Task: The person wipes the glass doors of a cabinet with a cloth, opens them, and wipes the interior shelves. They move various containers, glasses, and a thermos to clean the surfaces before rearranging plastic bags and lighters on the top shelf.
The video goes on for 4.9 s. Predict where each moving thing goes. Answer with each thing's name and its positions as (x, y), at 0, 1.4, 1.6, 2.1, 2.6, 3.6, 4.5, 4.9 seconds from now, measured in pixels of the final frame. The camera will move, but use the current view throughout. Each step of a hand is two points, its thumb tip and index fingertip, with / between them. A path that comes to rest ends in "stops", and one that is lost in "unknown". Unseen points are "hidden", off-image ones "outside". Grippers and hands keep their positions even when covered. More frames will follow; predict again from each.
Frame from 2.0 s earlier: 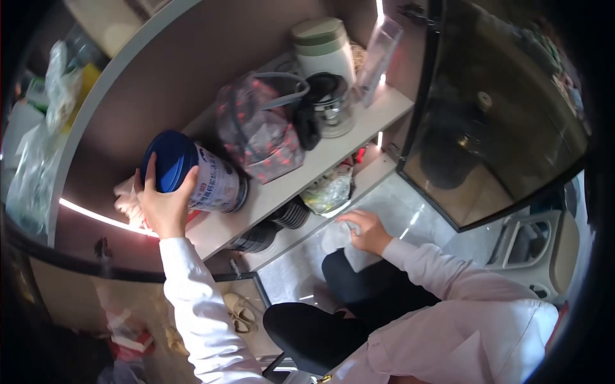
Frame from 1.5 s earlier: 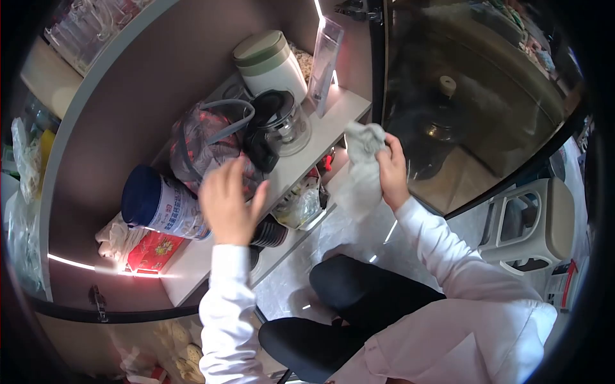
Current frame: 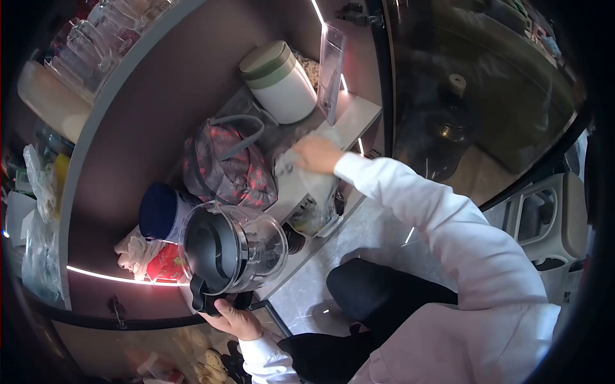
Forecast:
grey cleaning cloth: (296, 173) (415, 161) (420, 163) (362, 102) (341, 122) (350, 111) (359, 108) (353, 97)
glass teapot with black lid: (234, 250) (283, 145) stops
corkscrew in red blister pack: (331, 74) (331, 74) (329, 71) (222, 230) (211, 281) (220, 284) (224, 292) (234, 285)
left hand: (212, 302)/(198, 283) (353, 107)/(318, 91) (338, 90)/(321, 84) (255, 240)/(238, 236) (252, 291)/(237, 287) (257, 295)/(241, 290) (267, 299)/(245, 294) (276, 294)/(251, 288)
right hand: (295, 168)/(291, 157) (425, 170)/(430, 151) (428, 168)/(433, 148) (335, 100)/(333, 93) (340, 120)/(333, 120) (327, 132)/(317, 132) (327, 130)/(323, 115) (325, 112)/(327, 100)

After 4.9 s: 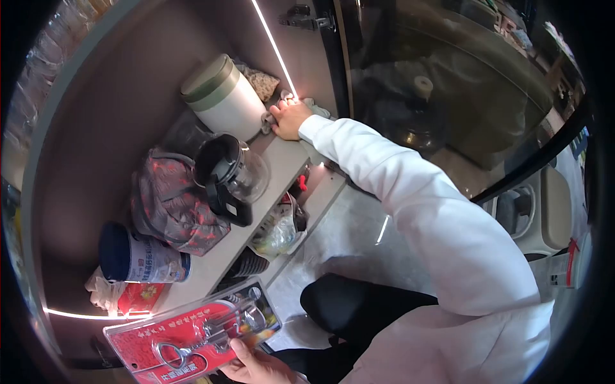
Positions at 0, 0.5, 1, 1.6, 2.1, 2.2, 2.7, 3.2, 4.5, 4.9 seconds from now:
grey cleaning cloth: (306, 109) (354, 166) (326, 204) (399, 249) (332, 64) outside (401, 92) (432, 116) hidden hidden
corkscrew in red blister pack: (192, 333) (197, 330) (225, 166) (284, 79) (278, 115) (278, 115) (278, 115) (278, 115) hidden hidden
left hand: (234, 339)/(209, 334) (254, 336)/(232, 326) (280, 191)/(270, 186) (294, 115)/(269, 99) (318, 238)/(304, 223) (312, 234)/(299, 219) (277, 300)/(263, 294) (318, 320)/(315, 317) unknown
right hand: (275, 129)/(277, 115) (323, 132)/(325, 120) (327, 215)/(319, 207) (406, 245)/(404, 239) (330, 105)/(319, 67) (279, 35)/(267, 16) (337, 60)/(316, 41) (382, 64)/(377, 52) unknown

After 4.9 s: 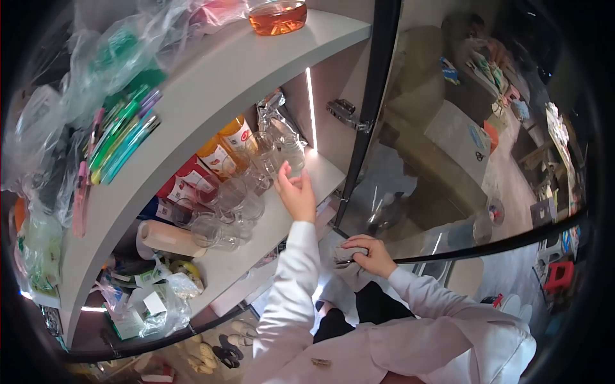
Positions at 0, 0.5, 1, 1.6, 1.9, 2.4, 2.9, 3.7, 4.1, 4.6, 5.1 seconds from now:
grey cleaning cloth: (349, 256) (328, 167) (328, 168) (322, 248) (338, 243) (336, 244) (340, 246) (329, 208) (277, 180) (275, 185) (268, 181)
small glass bottle: (291, 154) (297, 166) (275, 255) (295, 193) (308, 153) (312, 149) stops
clear glass mug: hidden hidden hidden hidden hidden hidden (262, 176) (269, 252) (241, 311) (243, 314) (262, 297)
clear glass mug: (268, 165) (268, 165) (268, 165) (268, 165) (268, 165) (268, 165) (272, 165) (320, 239) (281, 288) (281, 292) (307, 276)
left hand: (307, 171)/(285, 163) (309, 162)/(284, 158) (286, 256)/(260, 250) (310, 192)/(286, 182) (321, 149)/(298, 144) (288, 174)/(259, 185) (277, 167)/(269, 172) (316, 275)/(316, 273) (292, 319)/(293, 319) (288, 323)/(293, 323) (313, 311)/(313, 310)
right hand: (355, 254)/(346, 245) (326, 190)/(330, 167) (300, 164)/(298, 151) (317, 252)/(312, 241) (339, 245)/(333, 234) (337, 244)/(330, 235) (340, 247)/(334, 236) (331, 210)/(333, 203) (265, 180)/(274, 152) (283, 192)/(269, 187) (278, 201)/(265, 194)

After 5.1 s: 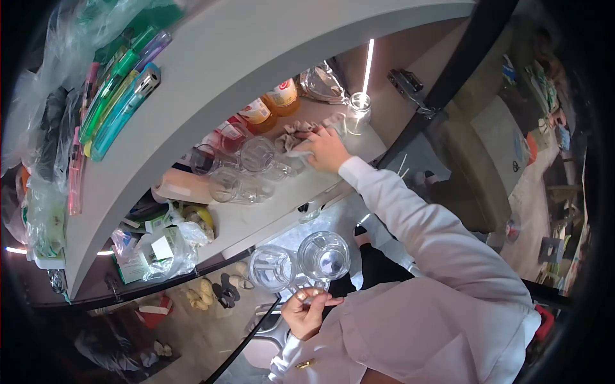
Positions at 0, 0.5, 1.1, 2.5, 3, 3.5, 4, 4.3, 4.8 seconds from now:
grey cleaning cloth: (303, 137) (374, 245) (373, 239) (313, 177) (272, 184) (236, 229) (271, 201) (274, 202) (258, 204)
clear glass mug: (272, 268) (314, 176) (294, 134) (300, 115) stops
clear glass mug: (323, 256) (362, 161) (324, 116) (325, 97) stops
clear glass mug: (228, 185) (228, 185) (228, 185) (232, 191) (240, 291) (227, 318) (222, 320) (220, 324) (218, 327)
clear glass mug: (260, 157) (260, 157) (260, 157) (269, 187) (277, 304) (259, 328) (251, 328) (248, 331) (245, 334)
left hand: (320, 294)/(320, 293) (361, 198)/(360, 199) (333, 140)/(335, 142) (258, 203)/(259, 217) (248, 310)/(252, 321) (237, 335)/(243, 344) (234, 334)/(240, 344) (231, 339)/(238, 348) (229, 341)/(236, 350)
right hand: (309, 160)/(296, 150) (375, 245)/(370, 240) (382, 242)/(377, 237) (321, 189)/(314, 165) (274, 205)/(265, 186) (246, 244)/(236, 242) (252, 219)/(245, 204) (256, 226)/(247, 217) (240, 218)/(236, 211)

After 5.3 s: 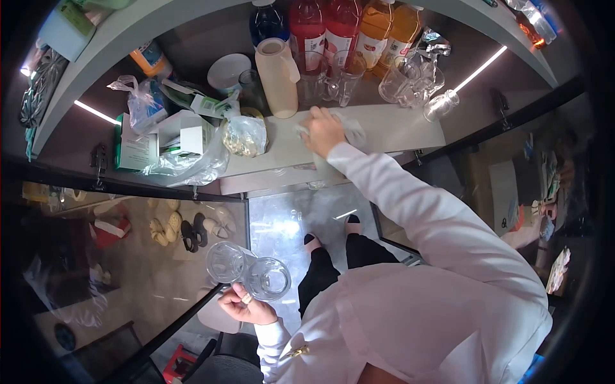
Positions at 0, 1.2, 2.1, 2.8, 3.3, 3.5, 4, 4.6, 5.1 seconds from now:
grey cleaning cloth: (338, 136) (341, 144) (354, 208) (410, 226) (399, 224) (406, 204) (413, 163) (337, 100) (319, 105)
clear glass mug: (229, 262) (220, 275) (287, 201) (394, 96) (390, 100) stops
clear glass mug: (267, 278) (260, 287) (321, 235) (416, 116) stops
clear glass mug: (312, 82) (312, 82) (312, 82) (312, 82) (312, 82) (312, 82) (311, 84) (254, 219) (223, 246)
clear glass mug: (346, 77) (346, 77) (346, 77) (346, 77) (346, 77) (346, 77) (347, 93) (306, 234) (271, 254)
left hand: (235, 285)/(240, 301) (229, 296)/(235, 310) (288, 230)/(283, 251) (403, 118)/(400, 130) (409, 138)/(387, 123) (367, 104)/(331, 100) (335, 108)/(327, 107) (277, 247)/(269, 252) (248, 267)/(245, 272)
right hand: (306, 142)/(305, 133) (318, 160)/(315, 148) (349, 202)/(345, 191) (409, 227)/(408, 217) (402, 225)/(399, 213) (406, 203)/(404, 187) (414, 155)/(416, 136) (346, 116)/(354, 88) (328, 95)/(341, 83)

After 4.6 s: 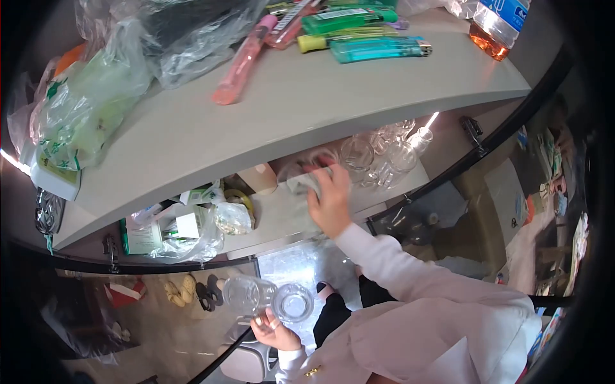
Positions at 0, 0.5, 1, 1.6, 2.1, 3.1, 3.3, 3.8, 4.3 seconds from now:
grey cleaning cloth: (303, 180) (298, 174) (308, 192) (297, 227) (322, 207) (386, 269) (376, 266) (322, 232) (288, 197)
clear glass mug: (247, 294) (227, 315) (234, 307) (232, 321) (260, 266) (301, 162) (294, 157) stops
clear glass mug: (292, 302) (267, 319) (274, 314) (273, 327) (310, 283) (331, 153) (328, 149) stops
beige thermos: (258, 178) (258, 178) (258, 178) (258, 178) (258, 178) (258, 178) (258, 178) (224, 225) (226, 356)
left hand: (271, 314)/(266, 318) (251, 330)/(250, 334) (260, 327)/(252, 329) (257, 336)/(256, 346) (277, 288)/(273, 299) (321, 172)/(299, 169) (287, 177)/(254, 188) (254, 211)/(223, 212) (236, 349)/(215, 354)
right hand: (314, 191)/(316, 166) (304, 162)/(314, 148) (296, 175)/(300, 158) (287, 240)/(282, 231) (316, 228)/(312, 221) (386, 255)/(387, 258) (377, 247)/(379, 254) (324, 231)/(325, 210) (256, 199)/(252, 173)

